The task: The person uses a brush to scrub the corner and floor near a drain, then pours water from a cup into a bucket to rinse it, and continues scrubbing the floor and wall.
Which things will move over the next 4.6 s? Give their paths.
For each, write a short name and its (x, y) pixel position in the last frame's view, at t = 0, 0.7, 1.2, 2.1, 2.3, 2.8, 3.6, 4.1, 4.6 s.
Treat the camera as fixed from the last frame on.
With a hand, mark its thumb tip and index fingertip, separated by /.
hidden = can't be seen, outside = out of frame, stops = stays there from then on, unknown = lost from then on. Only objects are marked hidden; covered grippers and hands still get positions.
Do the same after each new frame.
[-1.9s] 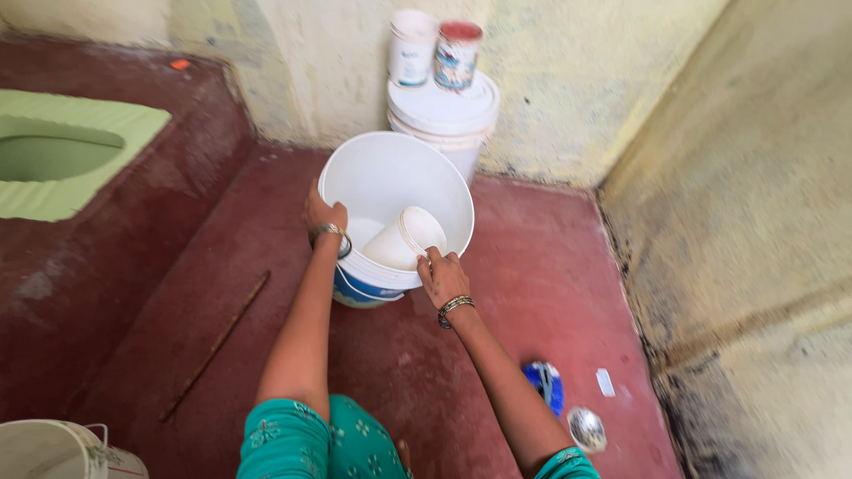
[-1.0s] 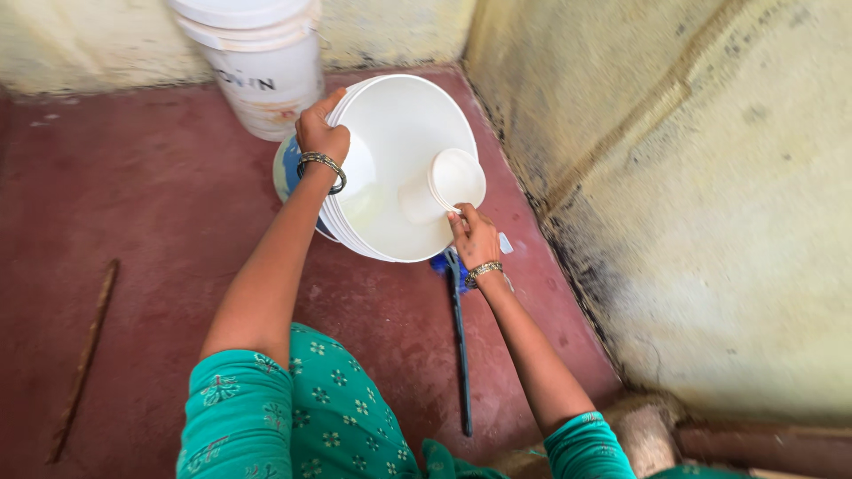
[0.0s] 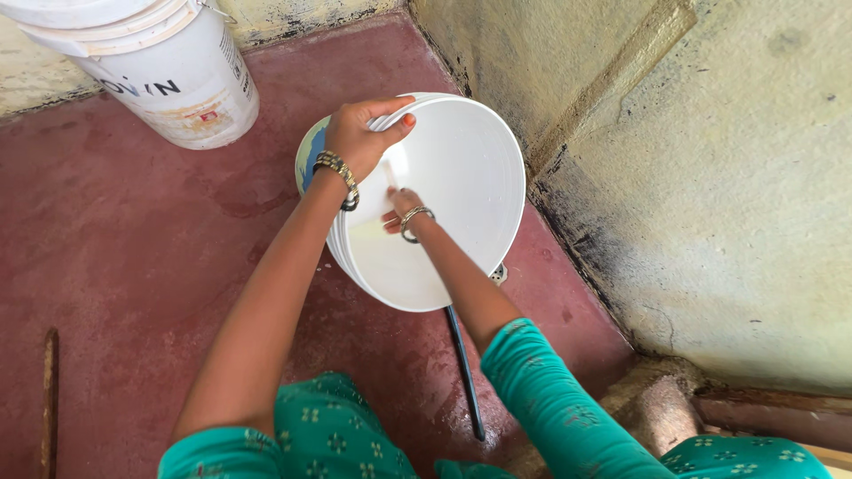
white bucket with blue Wallguard label: (413, 200) (395, 176) (402, 182) (269, 143) (263, 150) (389, 244) stops
small white plastic cup: (389, 176) (384, 188) (406, 159) (541, 152) (552, 184) (530, 262) (534, 230) (481, 223) (445, 229)
blue long-handled scrub brush: (462, 359) (462, 359) (462, 359) (462, 359) (462, 359) (462, 359) (462, 359) (441, 315) (454, 303)
left hand: (416, 121)/(412, 101) (397, 108)/(391, 91) (399, 105)/(394, 91) (191, 137)/(162, 119) (188, 142)/(158, 140) (480, 201)/(484, 120) (517, 251)/(513, 228) (482, 246)/(466, 225) (456, 245)/(437, 224)
right hand: (387, 188)/(390, 196) (376, 194)/(396, 192) (399, 178)/(400, 168) (544, 185)/(570, 171) (551, 207)/(576, 193) (540, 261)/(546, 247) (562, 268)/(585, 236) (443, 367)/(462, 346) (474, 353)/(474, 334)

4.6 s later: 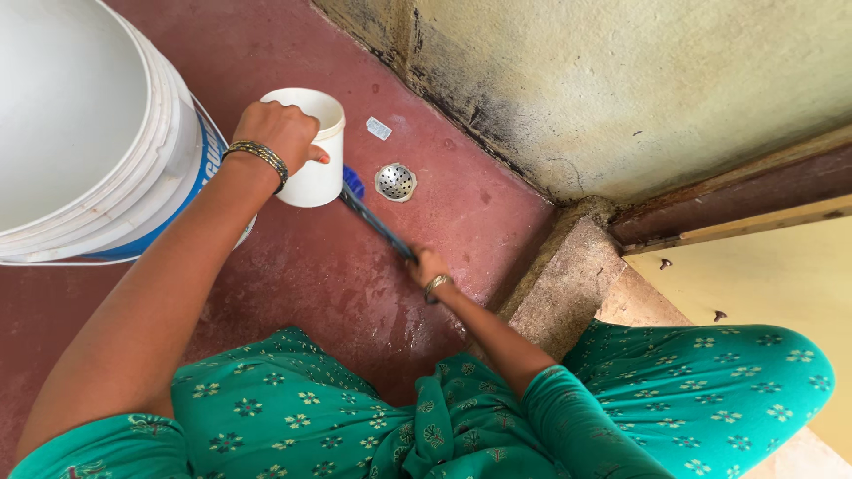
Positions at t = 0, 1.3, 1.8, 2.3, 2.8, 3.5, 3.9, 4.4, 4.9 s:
small white plastic cup: (306, 146) (373, 208) (490, 195) (417, 242) (427, 218) (366, 220) (351, 229) (377, 217) (380, 231)
blue long-handled scrub brush: (375, 224) (560, 186) (572, 178) (563, 182) (559, 181) (510, 172) (496, 161) (491, 164) (489, 164)
left hand: (325, 160)/(296, 144) (390, 204)/(382, 190) (484, 208)/(478, 201) (450, 233)/(444, 219) (420, 232)/(414, 221) (362, 235)/(354, 231) (344, 243)/(343, 245) (375, 240)/(373, 244) (389, 263)/(375, 259)
right hand: (411, 263)/(406, 246) (610, 207)/(614, 204) (606, 196)/(610, 180) (606, 204)/(611, 192) (606, 205)/(607, 194) (562, 207)/(553, 200) (551, 202)/(537, 185) (549, 220)/(536, 191) (540, 217)/(533, 188)

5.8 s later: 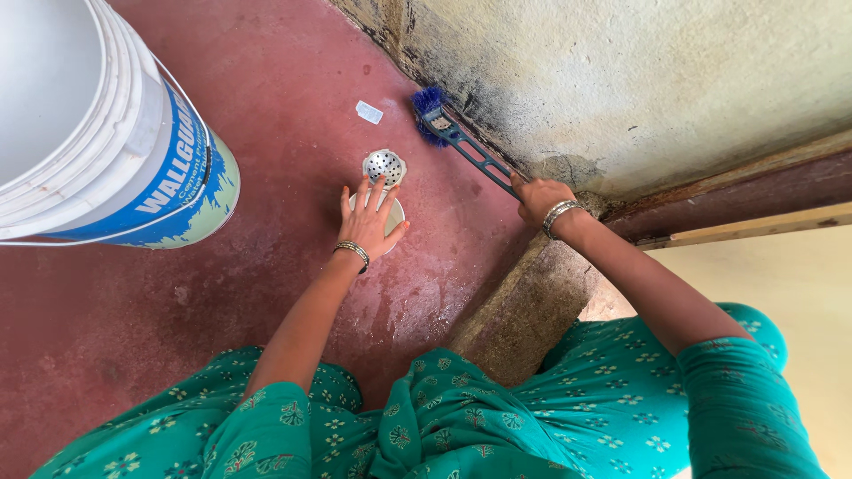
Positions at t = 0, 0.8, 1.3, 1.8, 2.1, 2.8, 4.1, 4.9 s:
blue long-handled scrub brush: (470, 148) (473, 153) (455, 145) (451, 143) (449, 150) (437, 150) (400, 136) (413, 148)
right hand: (525, 202)/(513, 173) (532, 201)/(524, 187) (515, 199)/(503, 173) (545, 175)/(521, 153) (542, 183)/(522, 167) (526, 207)/(489, 182) (446, 216)/(436, 192) (444, 247)/(437, 212)

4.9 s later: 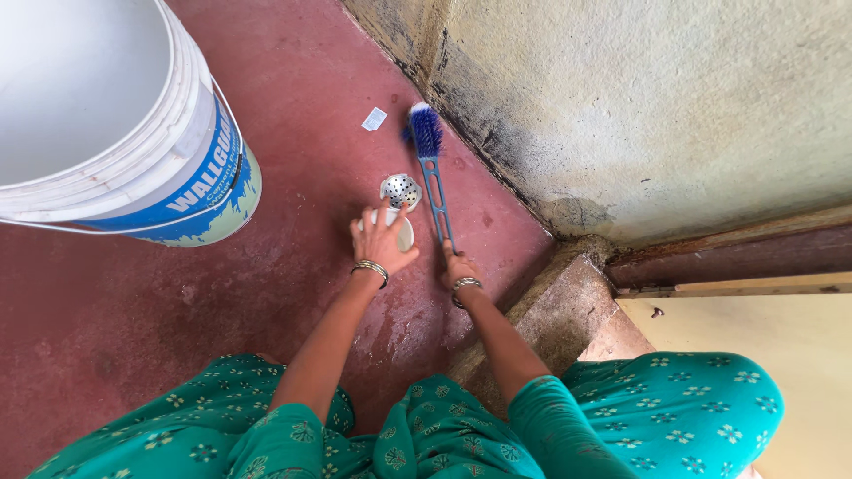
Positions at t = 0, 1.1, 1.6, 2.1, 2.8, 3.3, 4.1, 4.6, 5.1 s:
small white plastic cup: (390, 232) (330, 214) stops
blue long-handled scrub brush: (431, 176) (416, 169) (423, 179) (421, 164) (432, 163) (436, 171) (417, 130) (440, 197) (419, 138)
left hand: (415, 248)/(406, 204) (360, 220)/(333, 181) stops
right hand: (450, 274)/(448, 240) (441, 262)/(439, 228) (430, 279)/(433, 241) (443, 262)/(439, 229) (455, 236)/(452, 206) (452, 247)/(463, 220) (436, 203)/(442, 176) (458, 280)/(464, 250) (445, 216)/(446, 186)

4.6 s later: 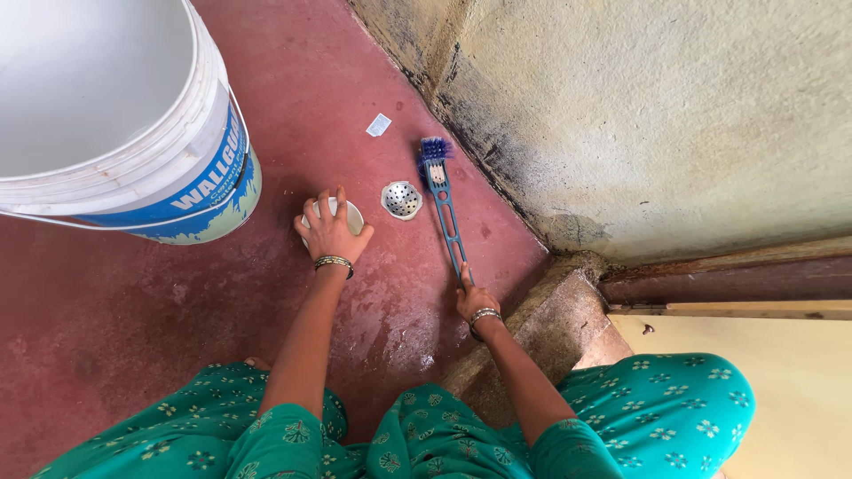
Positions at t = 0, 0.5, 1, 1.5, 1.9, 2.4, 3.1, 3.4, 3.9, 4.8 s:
blue long-handled scrub brush: (443, 206) (425, 146) (449, 185) (442, 174) (355, 158) (435, 181) (411, 191) (453, 177) (467, 202) (417, 110)
small white wrapper: (378, 125) (378, 125) (378, 125) (378, 125) (316, 135) stops
right hand: (458, 290)/(465, 261) (448, 226)/(450, 195) (486, 273)/(479, 236) (491, 262)/(473, 222) (417, 246)/(397, 209) (456, 273)/(452, 235) (463, 272)/(448, 237) (484, 261)/(479, 225) (483, 295)/(487, 255) (451, 187)/(445, 156)

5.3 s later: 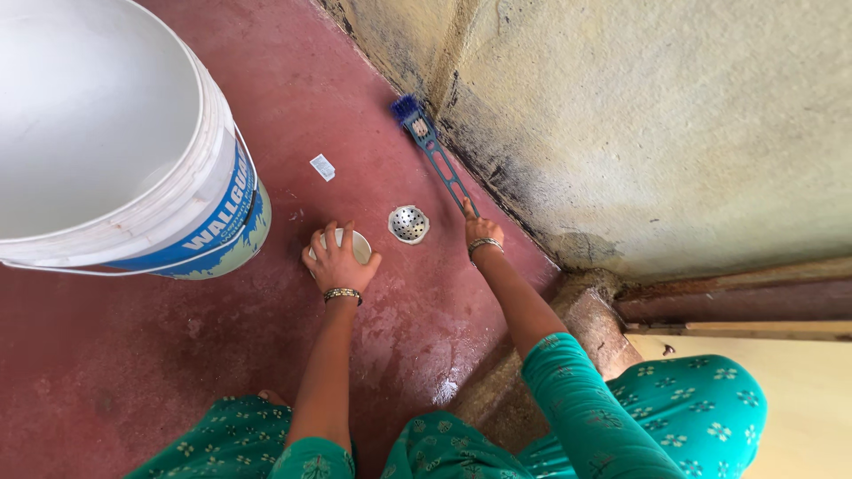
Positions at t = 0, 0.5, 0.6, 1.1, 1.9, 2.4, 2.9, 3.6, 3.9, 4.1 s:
blue long-handled scrub brush: (435, 154) (480, 196) (492, 207) (501, 253) (437, 248) (471, 276) (417, 246) (418, 253) (444, 268) (480, 310)
left hand: (374, 253)/(349, 222) (381, 257)/(355, 225) (383, 256)/(357, 223) (461, 278)/(446, 263) (440, 278)/(437, 288) (448, 320)/(427, 315) (411, 287)/(393, 295) (408, 294)/(390, 297) (427, 308)/(407, 309) (448, 336)/(429, 330)
right hand: (476, 227)/(471, 196) (532, 261)/(518, 233) (544, 271)/(531, 243) (516, 322)/(535, 275) (520, 301)/(520, 286) (523, 299)/(530, 298) stops

